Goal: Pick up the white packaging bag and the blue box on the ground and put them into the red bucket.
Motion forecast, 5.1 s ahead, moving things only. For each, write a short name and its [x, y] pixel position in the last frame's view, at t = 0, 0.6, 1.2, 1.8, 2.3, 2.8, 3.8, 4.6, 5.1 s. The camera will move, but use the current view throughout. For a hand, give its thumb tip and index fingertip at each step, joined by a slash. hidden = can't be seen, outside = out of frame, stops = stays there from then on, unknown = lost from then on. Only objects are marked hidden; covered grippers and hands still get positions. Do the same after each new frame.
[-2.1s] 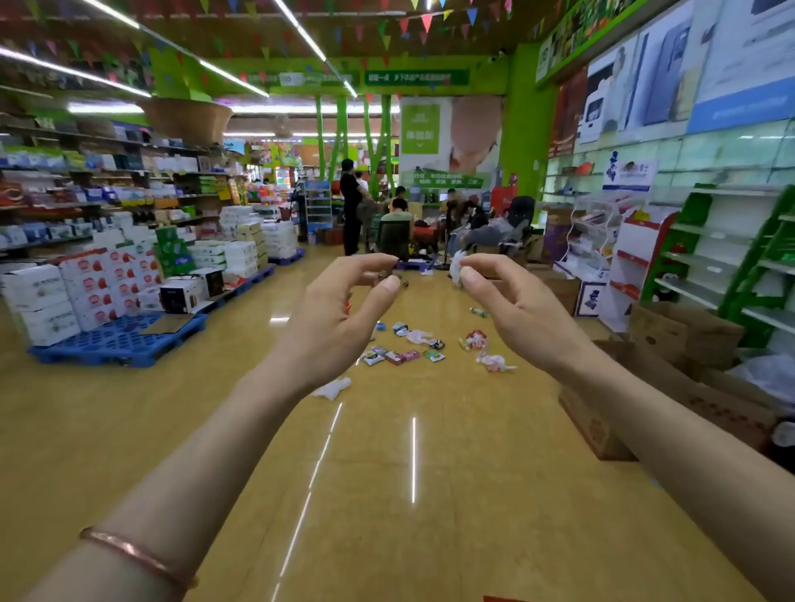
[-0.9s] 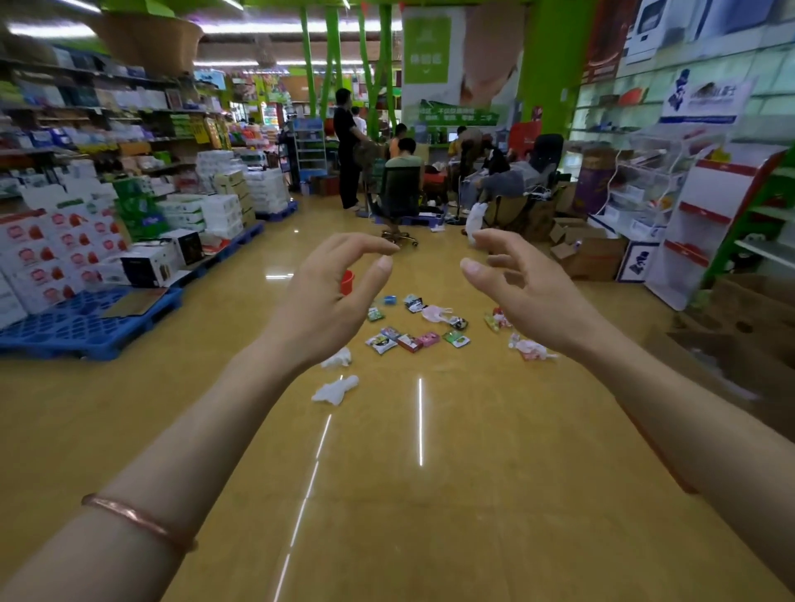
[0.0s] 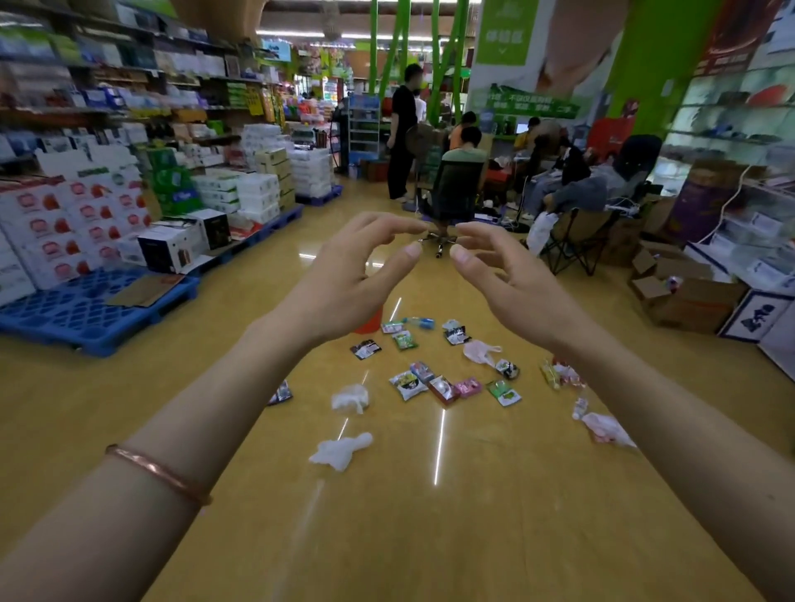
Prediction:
left hand: [418, 244]/[432, 222] [433, 210]/[438, 203] [448, 191]/[450, 187] [435, 168]/[436, 165] [439, 174]/[439, 172] [429, 206]/[426, 204] [420, 313]/[415, 305] [413, 382]/[407, 363] [413, 390]/[409, 368]
right hand: [453, 246]/[454, 218] [459, 210]/[464, 201] [478, 187]/[479, 182] [452, 170]/[452, 167] [452, 171]/[450, 169] [442, 207]/[440, 204] [425, 307]/[424, 303] [415, 359]/[414, 352] [416, 373]/[420, 361]

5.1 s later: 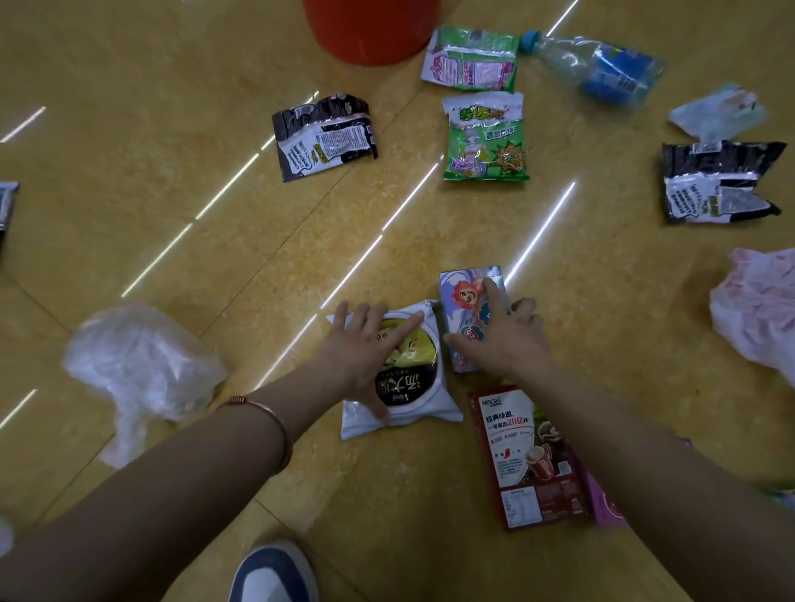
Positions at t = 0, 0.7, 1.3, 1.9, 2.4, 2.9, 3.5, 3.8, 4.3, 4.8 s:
white snack bag with yellow and black circle: [400, 370] [400, 367] hidden hidden hidden hidden hidden hidden hidden outside
light blue cartoon box: [473, 317] [469, 323] hidden hidden hidden hidden hidden hidden hidden outside
left hand: [391, 416]/[420, 305] [393, 386]/[373, 312] unknown

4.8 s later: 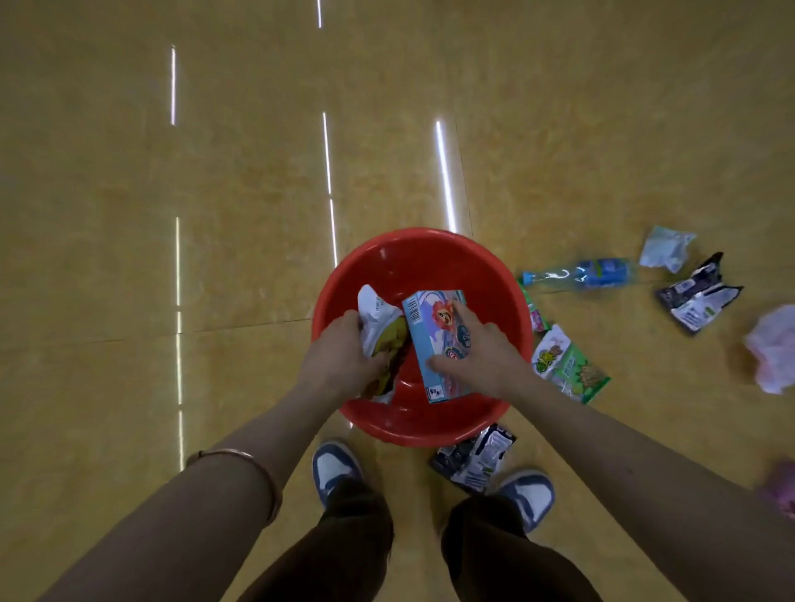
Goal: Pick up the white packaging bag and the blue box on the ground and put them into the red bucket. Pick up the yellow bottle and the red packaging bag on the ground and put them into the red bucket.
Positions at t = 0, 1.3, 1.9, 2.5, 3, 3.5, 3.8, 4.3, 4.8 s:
light blue cartoon box: [440, 344] [426, 334] [438, 349] [438, 349] [438, 349] hidden hidden hidden hidden
left hand: [385, 352]/[363, 331] [411, 331]/[410, 298] outside unknown
right hand: [425, 358]/[457, 294] [421, 338]/[438, 294] outside unknown

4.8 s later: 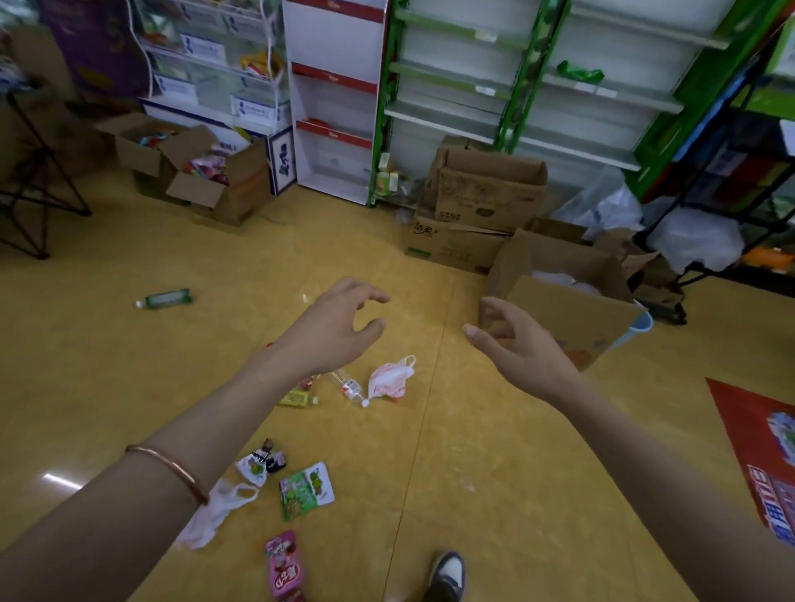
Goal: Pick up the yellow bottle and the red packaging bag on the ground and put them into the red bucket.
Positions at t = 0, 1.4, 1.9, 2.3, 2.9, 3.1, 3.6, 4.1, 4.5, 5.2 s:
red and clear plastic packaging bag: [304, 382] [304, 382] [304, 382] [304, 382] [304, 382] [304, 382] [304, 382] [304, 382] [293, 369] [293, 371]
left hand: [386, 317]/[394, 295] [275, 209]/[255, 206] [255, 240]/[228, 240] [238, 275]/[210, 275] [260, 312]/[240, 316] [266, 311]/[249, 314] [274, 363]/[259, 373] [284, 378]/[259, 387] [292, 388]/[273, 397] [291, 386]/[267, 395]
right hand: [466, 322]/[482, 291] [292, 191]/[276, 185] [272, 216]/[253, 212] [258, 244]/[242, 238] [274, 278]/[265, 274] [277, 290]/[268, 285] [291, 350]/[282, 341] [287, 367]/[276, 350] [296, 378]/[282, 364] [304, 369]/[283, 369]

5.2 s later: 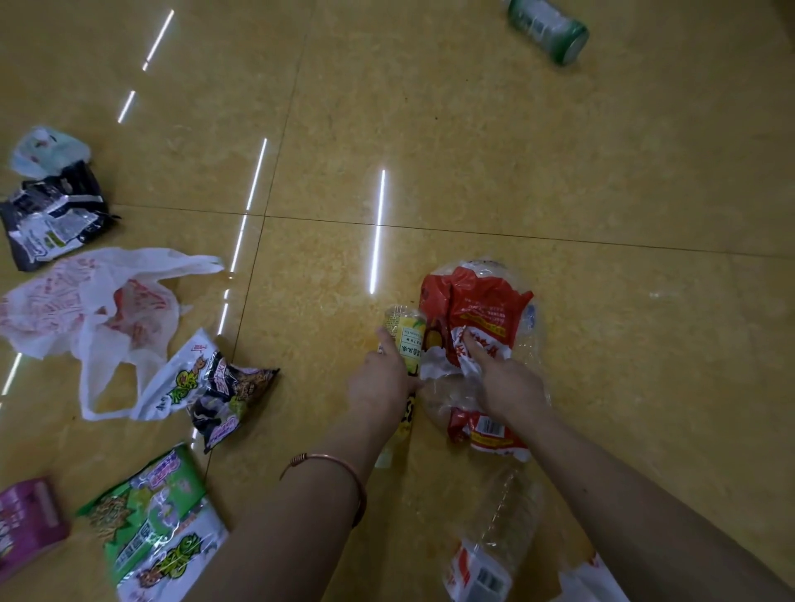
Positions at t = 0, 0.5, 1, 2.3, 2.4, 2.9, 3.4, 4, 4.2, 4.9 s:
red and clear plastic packaging bag: [476, 355] [488, 378] hidden hidden hidden hidden hidden hidden hidden hidden
left hand: [419, 376]/[376, 322] [405, 408]/[364, 320] unknown
right hand: [488, 386]/[467, 328] [521, 405]/[488, 337] unknown

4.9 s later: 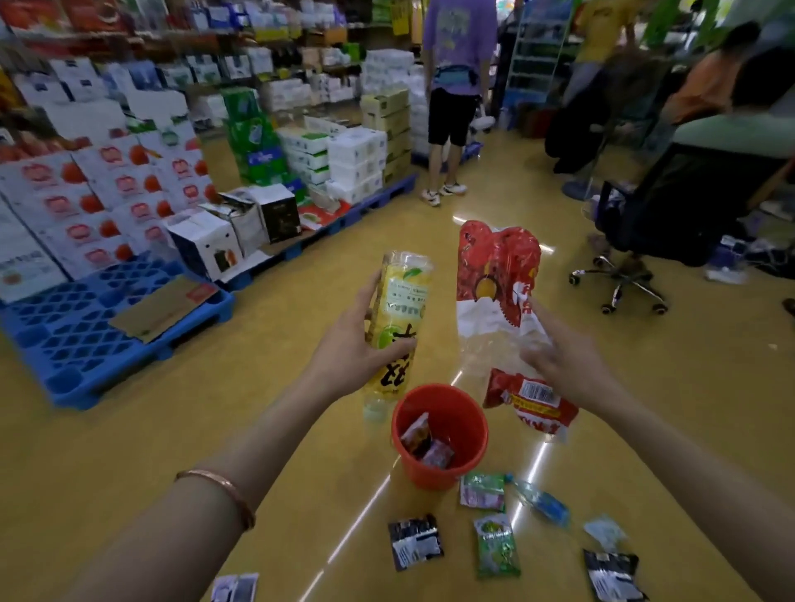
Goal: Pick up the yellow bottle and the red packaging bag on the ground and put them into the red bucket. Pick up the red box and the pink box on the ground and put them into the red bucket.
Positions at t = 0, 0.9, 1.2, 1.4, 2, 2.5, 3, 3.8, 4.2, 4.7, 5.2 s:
yellow drink bottle: [396, 331] [480, 260] [481, 254] [466, 265] [441, 359] [433, 402] [430, 420] [436, 432] [433, 419] [427, 398] [427, 398]
red and clear plastic packaging bag: [503, 326] [543, 282] [517, 295] [499, 302] [449, 392] [437, 433] [436, 442] [438, 455] [431, 445] stops
left hand: [418, 338]/[380, 260] [491, 267]/[485, 226] [489, 274]/[498, 231] [475, 285]/[490, 251] [447, 369]/[458, 340] [434, 408]/[449, 399] [409, 424]/[431, 424] [425, 438]/[434, 438] [448, 418]/[462, 415] [498, 356]/[514, 359] [505, 314]/[529, 333]
right hand: [524, 347]/[526, 292] [551, 306]/[565, 274] [527, 321]/[545, 297] [505, 323]/[528, 307] [451, 405]/[467, 393] [444, 441]/[460, 432] [426, 458]/[437, 441] [421, 454]/[429, 451] [455, 421]/[461, 427] [501, 362]/[514, 376] [511, 369]/[540, 398]

